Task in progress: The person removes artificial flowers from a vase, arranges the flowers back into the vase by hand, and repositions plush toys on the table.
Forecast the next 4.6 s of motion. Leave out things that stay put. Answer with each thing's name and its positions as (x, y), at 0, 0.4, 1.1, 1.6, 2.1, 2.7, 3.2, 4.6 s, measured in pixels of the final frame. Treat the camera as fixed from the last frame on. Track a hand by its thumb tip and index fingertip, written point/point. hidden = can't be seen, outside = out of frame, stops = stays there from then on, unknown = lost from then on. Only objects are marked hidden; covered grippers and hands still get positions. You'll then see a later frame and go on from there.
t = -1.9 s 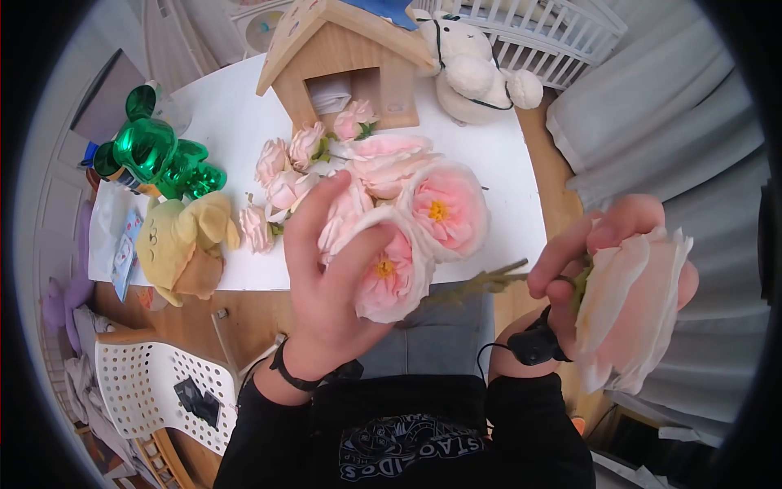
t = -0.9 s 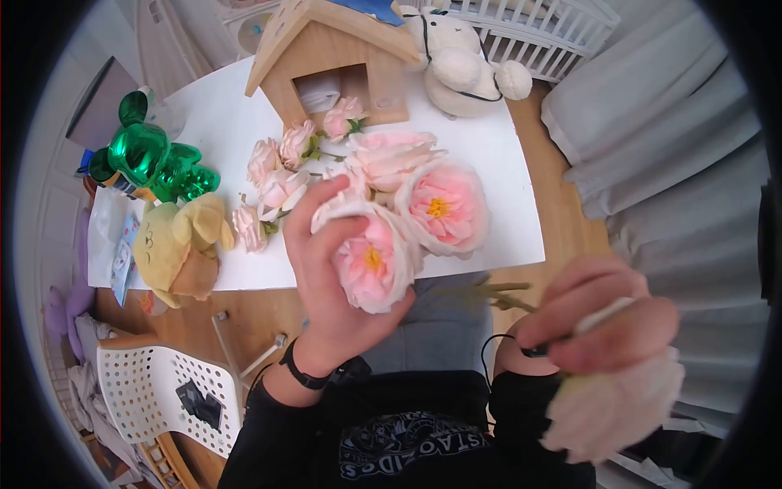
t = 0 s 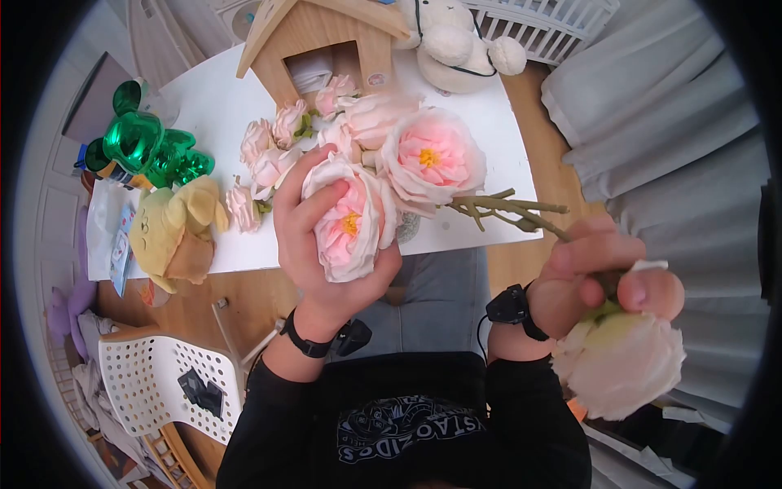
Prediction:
glass vase of pink flowers: (397, 189) (397, 189) (397, 189) (397, 189) (397, 189) (397, 189) (401, 170) (393, 155)
large pink peony stem: (617, 357) (594, 422) (545, 362) (426, 237) (403, 238) (423, 200) (428, 159) (428, 159)
open pink peony stem: (274, 169) (274, 169) (274, 169) (274, 169) (274, 169) (274, 169) (274, 169) (161, 200)
left hand: (380, 220)/(343, 183) (374, 226)/(342, 186) (361, 233)/(340, 189) (367, 233)/(339, 192) (349, 240)/(333, 188) (396, 226)/(279, 166) (312, 236)/(313, 213) (260, 220)/(240, 194)
right hand: (573, 280)/(616, 290) (543, 334)/(589, 353) (488, 287)/(532, 264) (404, 260)/(416, 222) (413, 274)/(402, 224) (452, 180)/(459, 166) (405, 244)/(398, 195) (395, 213)/(399, 170)

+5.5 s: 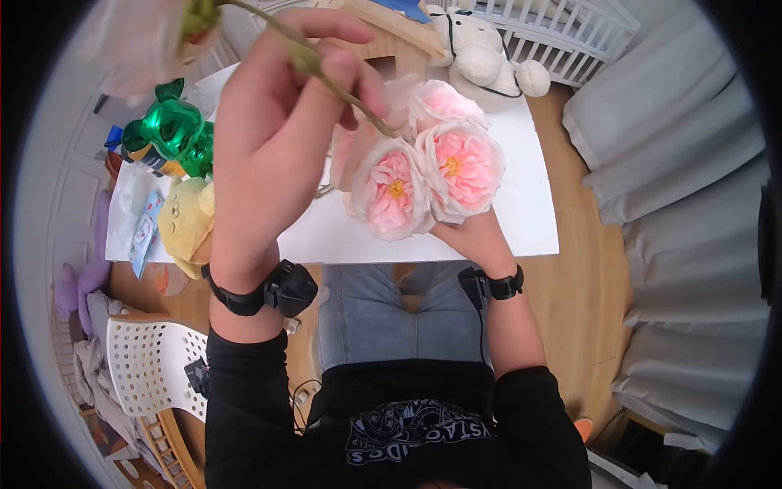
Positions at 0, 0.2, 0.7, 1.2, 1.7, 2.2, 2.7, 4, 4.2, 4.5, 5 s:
glass vase of pink flowers: (422, 165) (424, 164) (420, 166) (425, 172) (419, 168) (422, 169) (424, 167) (451, 158) (458, 158) (463, 153) (461, 152)
open pink peony stem: (137, 43) (272, 25) (294, 54) (376, 71) (328, 89) (388, 89) (409, 121) (459, 89) stops
left hand: (352, 59)/(373, 39) (390, 88)/(398, 72) (383, 113)/(410, 58) (401, 105)/(424, 72) (348, 170)/(347, 96) (375, 160)/(374, 101) (413, 185)/(413, 142) (356, 222)/(359, 199) (329, 209)/(331, 183) (346, 215)/(344, 191) (349, 216)/(344, 193)
right hand: (418, 220)/(431, 169) (418, 222)/(433, 166) (420, 225)/(435, 163) (423, 225)/(436, 162) (423, 226)/(435, 163) (421, 225)/(435, 163) (419, 220)/(434, 158) (427, 226)/(431, 184) (434, 222)/(438, 187) (429, 222)/(440, 188) (438, 219)/(440, 194)

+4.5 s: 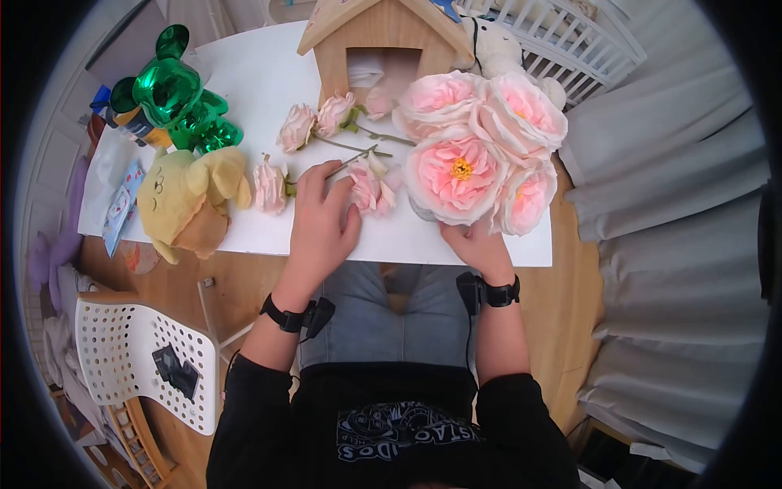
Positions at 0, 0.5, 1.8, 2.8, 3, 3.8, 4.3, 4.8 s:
glass vase of pink flowers: (479, 159) (477, 159) (481, 157) (513, 165) stops
pale pink peony stem: (269, 187) (269, 187) (244, 201) (629, 369) (626, 374) (533, 346) (538, 263) (521, 232)
left hand: (349, 208)/(351, 182) (353, 209)/(351, 184) (296, 207)/(305, 196) (431, 307)/(469, 300) (437, 206)/(478, 147) (465, 187)/(486, 118) (469, 191)/(476, 124) (468, 189)/(470, 130)
right hand: (434, 224)/(449, 191) (442, 222)/(447, 197) (435, 218)/(462, 161) (579, 367)/(602, 334) (606, 332)/(619, 321) (539, 273)/(559, 277) (533, 232)/(545, 198) (495, 219)/(545, 191)

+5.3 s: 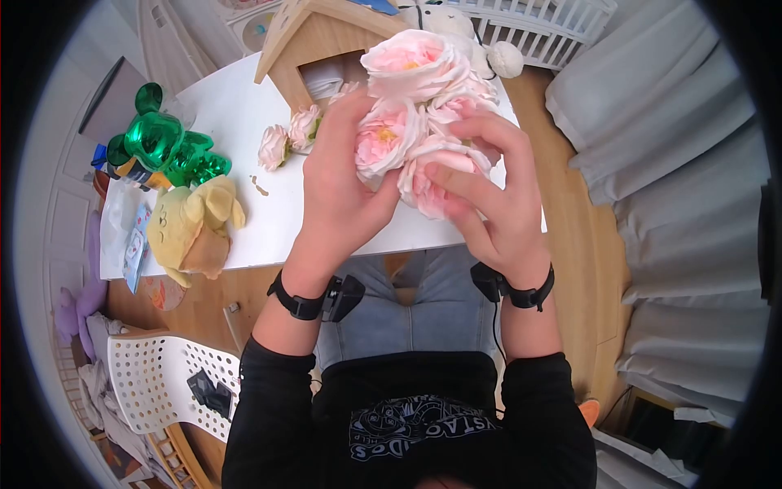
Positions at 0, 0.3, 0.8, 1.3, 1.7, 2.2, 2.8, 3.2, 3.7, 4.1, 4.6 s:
glass vase of pink flowers: (425, 130) (425, 130) (425, 130) (419, 129) (394, 134) (392, 140) (426, 140) stops
pale pink peony stem: (442, 177) (448, 179) (437, 181) (424, 187) (424, 187) hidden hidden hidden hidden hidden hidden
pink rose stem: (347, 188) (347, 188) (347, 188) (347, 188) (347, 188) (347, 188) (347, 188) (352, 194) (306, 194) (287, 209) (280, 316)
left hand: (398, 162)/(380, 98) (390, 170)/(379, 99) (424, 188)/(381, 100) (399, 171)/(363, 99) (354, 208)/(347, 145) (380, 188)/(370, 116) (322, 180)/(299, 145) (364, 203)/(349, 172) (327, 193)/(309, 162) (288, 197)/(268, 169) (277, 309)/(278, 291)
right hand: (439, 201)/(435, 168) (464, 178)/(468, 136) (448, 172)/(496, 100) (428, 202)/(483, 118) (401, 202)/(417, 151) (393, 211)/(407, 153) (410, 204)/(425, 162) (409, 202)/(419, 171) (408, 202)/(418, 171) (411, 202)/(424, 162) (447, 218)/(460, 203)

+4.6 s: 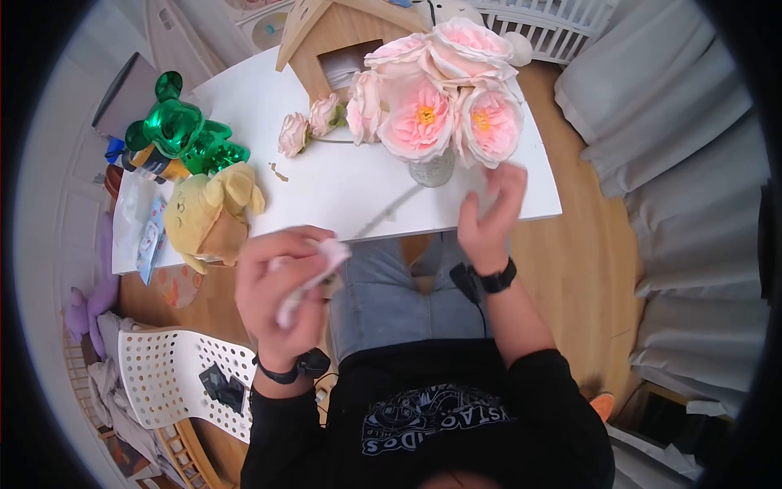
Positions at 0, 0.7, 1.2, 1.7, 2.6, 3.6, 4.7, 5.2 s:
pink rose stem: (308, 279) (477, 264) (557, 203) (549, 175) (468, 143) (414, 177) stops
small pink rosebud stem: (293, 134) (293, 134) (293, 134) (293, 134) (293, 134) (293, 134) (298, 134) (291, 158)
left hand: (304, 274)/(307, 252) (416, 196)/(407, 96) (443, 142)/(440, 80) (431, 139)/(425, 104) (422, 152)/(419, 112) (333, 145)/(329, 116) (297, 118)/(295, 123) (311, 162)/(296, 145)
right hand: (467, 194)/(480, 178) (444, 246)/(449, 237) (505, 189)/(491, 181) (521, 152)/(511, 135) (449, 174)/(461, 148) unknown

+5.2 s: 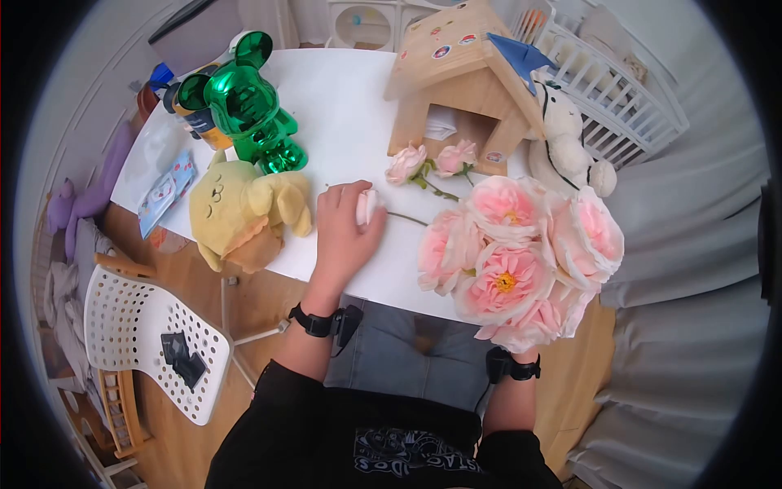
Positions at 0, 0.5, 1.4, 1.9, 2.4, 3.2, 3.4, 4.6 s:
glass vase of pink flowers: hidden hidden (487, 242) (481, 241) (490, 249) (505, 244) (509, 243) (494, 241)
small pink rosebud stem: (365, 207) (373, 212) hidden hidden (393, 190) (396, 192) (394, 191) (369, 223)
left hand: (380, 214)/(371, 188) (382, 223)/(378, 190) (392, 227)/(377, 195) (411, 206)/(394, 169) (411, 206)/(405, 177) (397, 201)/(405, 178) (397, 202)/(405, 177) (383, 228)/(368, 199)

